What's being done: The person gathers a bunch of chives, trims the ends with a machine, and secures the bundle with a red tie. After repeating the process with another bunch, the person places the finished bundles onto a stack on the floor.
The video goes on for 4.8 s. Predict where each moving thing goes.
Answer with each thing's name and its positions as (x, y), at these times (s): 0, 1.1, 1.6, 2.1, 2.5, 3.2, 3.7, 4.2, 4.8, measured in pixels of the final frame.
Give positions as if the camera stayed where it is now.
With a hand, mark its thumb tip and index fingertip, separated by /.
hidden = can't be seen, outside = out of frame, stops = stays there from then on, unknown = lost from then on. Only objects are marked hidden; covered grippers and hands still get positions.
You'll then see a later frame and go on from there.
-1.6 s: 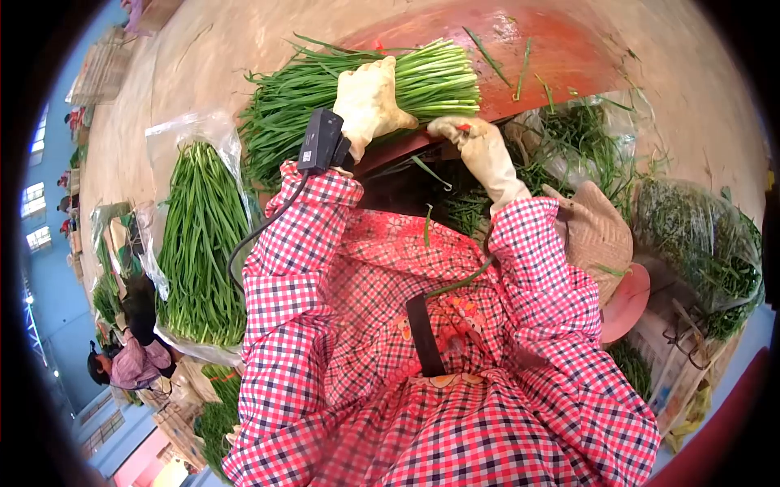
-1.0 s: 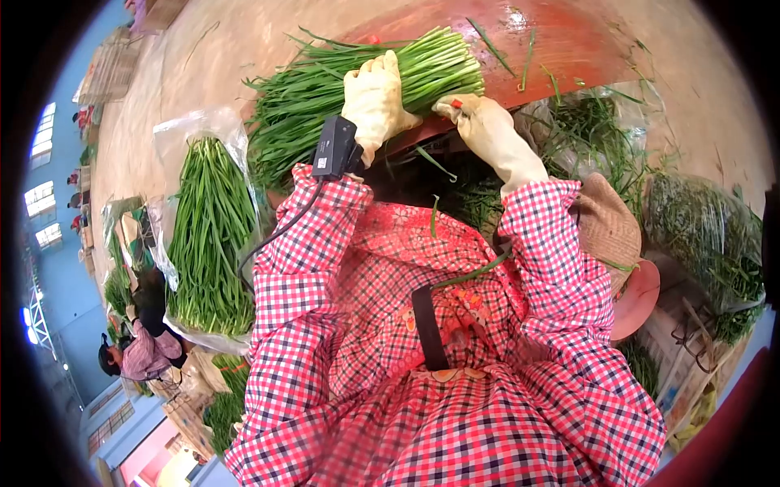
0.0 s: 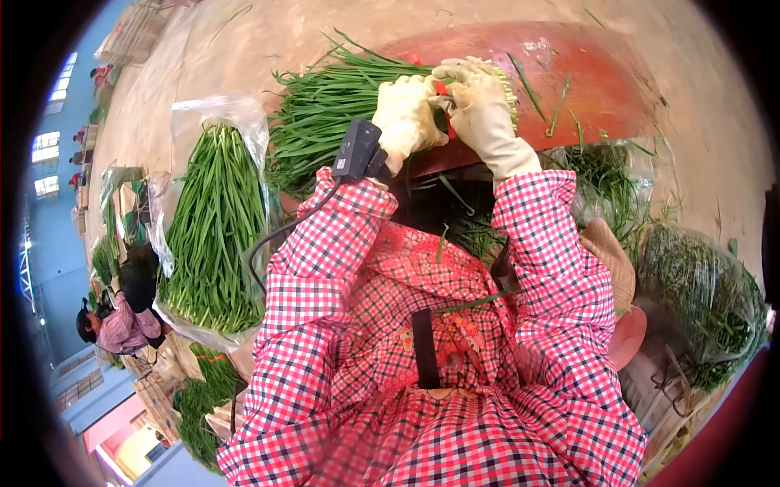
red tie: (446, 110) (447, 111) (448, 113) (458, 118) (467, 125) (455, 114) (446, 106) (446, 93) (446, 130)
left hand: (440, 132)/(438, 94) (436, 86)/(429, 84) (440, 89)/(430, 84) (446, 93)/(437, 89) (450, 96)/(444, 95) (457, 128)/(458, 120) (430, 52)/(425, 50) (434, 52)/(432, 53) (430, 73)/(429, 70)
right hand: (438, 97)/(442, 86) (450, 57)/(453, 58) (442, 83)/(440, 77) (425, 51)/(421, 47) (447, 42)/(457, 45) (427, 65)/(433, 63) (434, 61)/(432, 57) (433, 46)/(443, 48) (431, 79)/(437, 74)

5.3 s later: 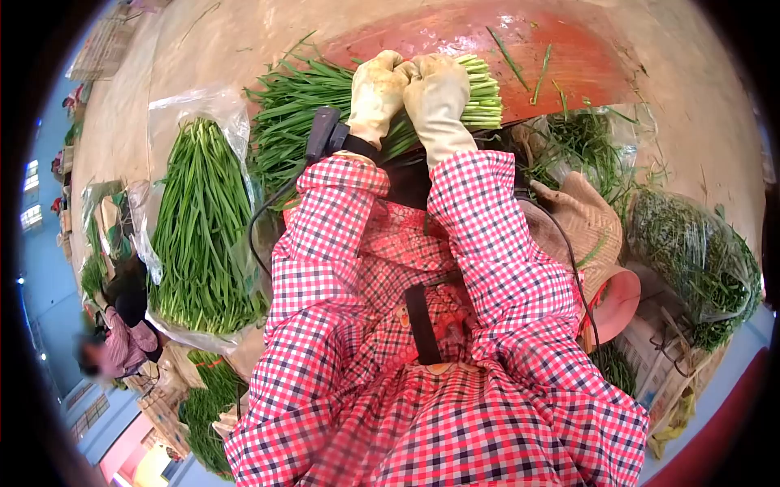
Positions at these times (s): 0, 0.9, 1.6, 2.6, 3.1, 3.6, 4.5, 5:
bunch of green chives: (372, 107) (376, 106) (377, 103) (349, 105) (361, 106) (380, 105) (383, 107) (376, 112)
left hand: (412, 65)/(401, 65) (413, 60)/(405, 61) (408, 60)/(401, 61) (446, 64)/(441, 60) (459, 62)/(453, 60) (479, 56)/(472, 57) (492, 69)/(484, 70) (427, 70)/(425, 76)
right hand: (405, 69)/(413, 69) (405, 62)/(412, 63) (403, 63)/(406, 63) (374, 109)/(363, 82) (439, 137)/(427, 112) (424, 65)/(413, 53) (397, 68)/(400, 63) (442, 64)/(444, 62)

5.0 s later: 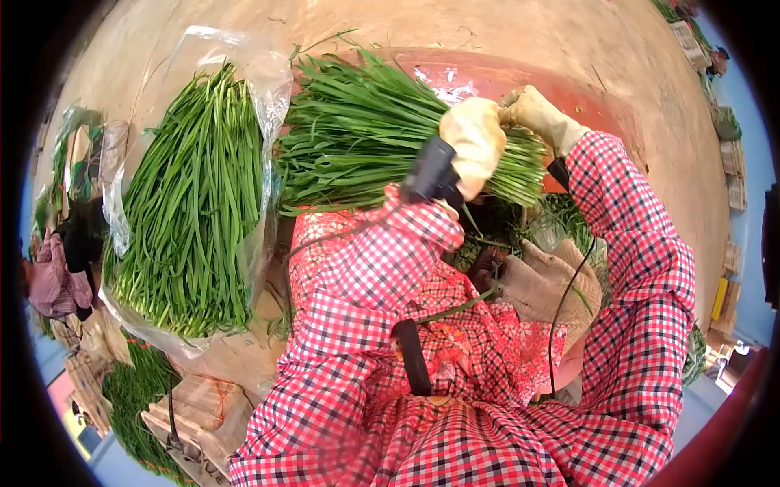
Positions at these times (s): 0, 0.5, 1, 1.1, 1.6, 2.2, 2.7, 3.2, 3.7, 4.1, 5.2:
bunch of green chives: (408, 144) (408, 144) (408, 144) (408, 144) (388, 129) (417, 135) (452, 148) (524, 190) (610, 235) (637, 258) (553, 375)
red tie: (488, 147) (485, 153) (483, 150) (481, 150) (482, 149) (476, 149) (469, 161) (564, 268) (614, 266) (630, 297) hidden
left hand: (495, 124)/(489, 128) (477, 85)/(472, 78) (486, 116)/(478, 109) (477, 108)/(466, 102) (470, 172)/(469, 96) (434, 170)/(453, 111) (456, 186)/(481, 122) (555, 199)/(615, 203) (596, 257)/(595, 253) (624, 304)/(623, 263) (550, 384)/(559, 358)
right hand: (499, 119)/(499, 118) (509, 109)/(506, 104) (486, 116)/(484, 107) (485, 117)/(482, 105) (488, 182)/(489, 116) (513, 167)/(506, 120) (579, 182)/(556, 196) (600, 210)/(559, 201) (662, 246)/(644, 218) (681, 281)/(673, 249) (525, 389)/(528, 381)

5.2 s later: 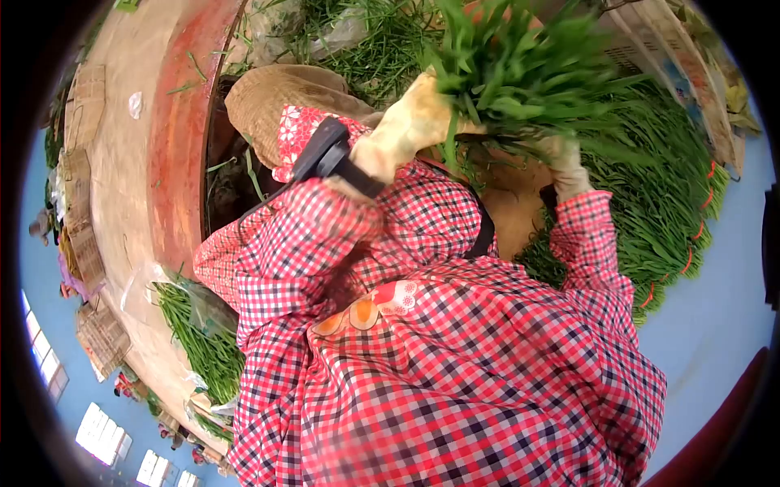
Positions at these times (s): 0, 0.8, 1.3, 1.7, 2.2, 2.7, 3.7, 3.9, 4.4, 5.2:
bunch of green chives: (518, 79) (557, 104) (544, 94) (647, 140) (691, 340) (596, 283) (571, 312) (565, 309) (577, 308) (573, 304)
red tie: hidden hidden hidden (577, 149) (624, 246) (639, 298) (608, 322) (602, 322) (615, 318) (607, 316)
left hand: (486, 113)/(462, 70) (446, 32)/(439, 6) (349, 35)/(351, 32) (370, 35)/(359, 35) (422, 23)/(412, 27) (405, 16)/(398, 21) (397, 13)/(387, 17) (399, 12)/(388, 15) (413, 14)/(398, 12) (390, 6)/(379, 11)
right hand: (501, 137)/(502, 119) (562, 131)/(570, 115) (550, 106)/(555, 103) (686, 168)/(686, 168) (674, 334)/(682, 340) (616, 281)/(613, 277) (589, 326)/(598, 334) (580, 326)/(591, 332) (612, 304)/(616, 319) (594, 300)/(611, 308)

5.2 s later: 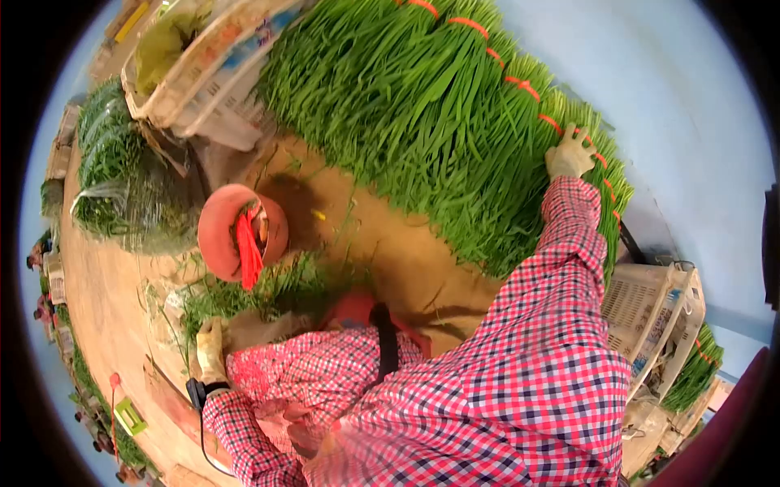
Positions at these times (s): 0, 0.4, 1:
bunch of green chives: (555, 183) (540, 187) (436, 145)
red tie: (584, 135) (575, 131) (449, 45)
left hand: (215, 319)/(221, 319) (211, 316)/(216, 316) (165, 370)/(166, 357)
right hand: (557, 152)/(575, 126) (556, 145)/(574, 122) (429, 114)/(448, 107)

